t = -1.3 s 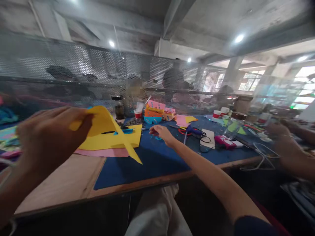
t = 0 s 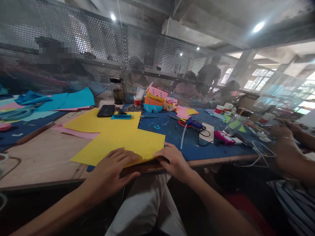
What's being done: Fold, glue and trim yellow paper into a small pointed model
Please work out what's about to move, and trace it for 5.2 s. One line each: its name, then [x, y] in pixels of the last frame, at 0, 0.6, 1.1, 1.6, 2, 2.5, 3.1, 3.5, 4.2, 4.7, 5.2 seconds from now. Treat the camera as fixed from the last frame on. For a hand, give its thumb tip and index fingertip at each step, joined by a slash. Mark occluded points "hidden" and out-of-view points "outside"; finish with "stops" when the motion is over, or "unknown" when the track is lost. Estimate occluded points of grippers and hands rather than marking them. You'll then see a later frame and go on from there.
yellow paper sheet: [123, 146] [126, 147] [126, 146] [129, 145] [129, 146] [132, 144] stops
left hand: [138, 172]/[140, 159] [132, 157]/[126, 163] [125, 154]/[121, 151] [124, 154]/[126, 141] [120, 152]/[118, 139] [130, 142]/[134, 144] [131, 141]/[135, 141] [132, 141]/[136, 141] [133, 156]/[138, 139] stops
right hand: [157, 157]/[153, 159] [164, 151]/[162, 150] [165, 153]/[162, 151] [166, 152]/[163, 150] [167, 151]/[164, 149] [169, 148]/[167, 145] stops

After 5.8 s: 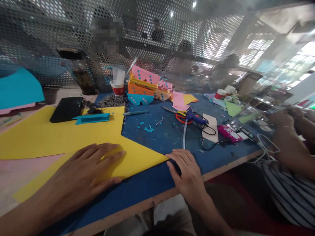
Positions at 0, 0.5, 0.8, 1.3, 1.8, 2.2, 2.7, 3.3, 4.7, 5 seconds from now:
right hand: [171, 160]/[165, 157] [172, 159]/[167, 154] [175, 158]/[169, 156] [176, 157]/[169, 155] [175, 161]/[164, 154] [175, 161]/[166, 155] [177, 159]/[171, 154] [176, 158]/[170, 155] [173, 154]/[168, 156] [172, 156]/[166, 153]

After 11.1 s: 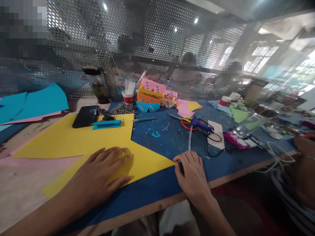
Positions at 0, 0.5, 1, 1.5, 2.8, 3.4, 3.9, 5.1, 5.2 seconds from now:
right hand: [180, 162]/[175, 163] [180, 162]/[174, 164] [179, 162]/[174, 163] [186, 162]/[179, 156] [127, 204]/[129, 187] [130, 205]/[130, 184] [150, 185]/[147, 173] [208, 124]/[207, 121] [209, 123]/[208, 120]

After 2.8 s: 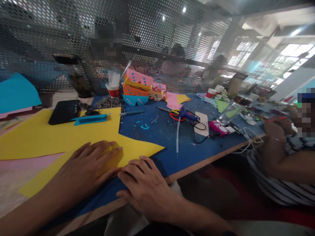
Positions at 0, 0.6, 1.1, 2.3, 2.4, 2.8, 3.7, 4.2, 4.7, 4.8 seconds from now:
yellow paper sheet: [117, 159] [117, 158] [118, 158] [121, 157] [121, 157] [129, 155] [127, 157] stops
blue hot glue gun: [190, 116] [190, 116] [190, 116] [191, 112] [192, 111] [195, 111] stops
right hand: [117, 193]/[118, 177] [120, 193]/[119, 175] [139, 173]/[136, 162] [195, 115]/[194, 112] [196, 114]/[195, 112] [199, 112]/[198, 108] [140, 185]/[138, 171] [140, 186]/[138, 170] [149, 172]/[146, 161] [160, 158]/[156, 149]

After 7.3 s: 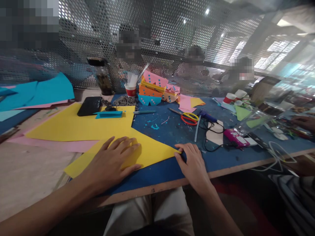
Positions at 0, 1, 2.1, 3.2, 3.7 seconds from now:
right hand: [178, 152]/[175, 148] [180, 152]/[175, 147] [184, 151]/[176, 148] [188, 151]/[178, 145] [147, 183]/[134, 175]

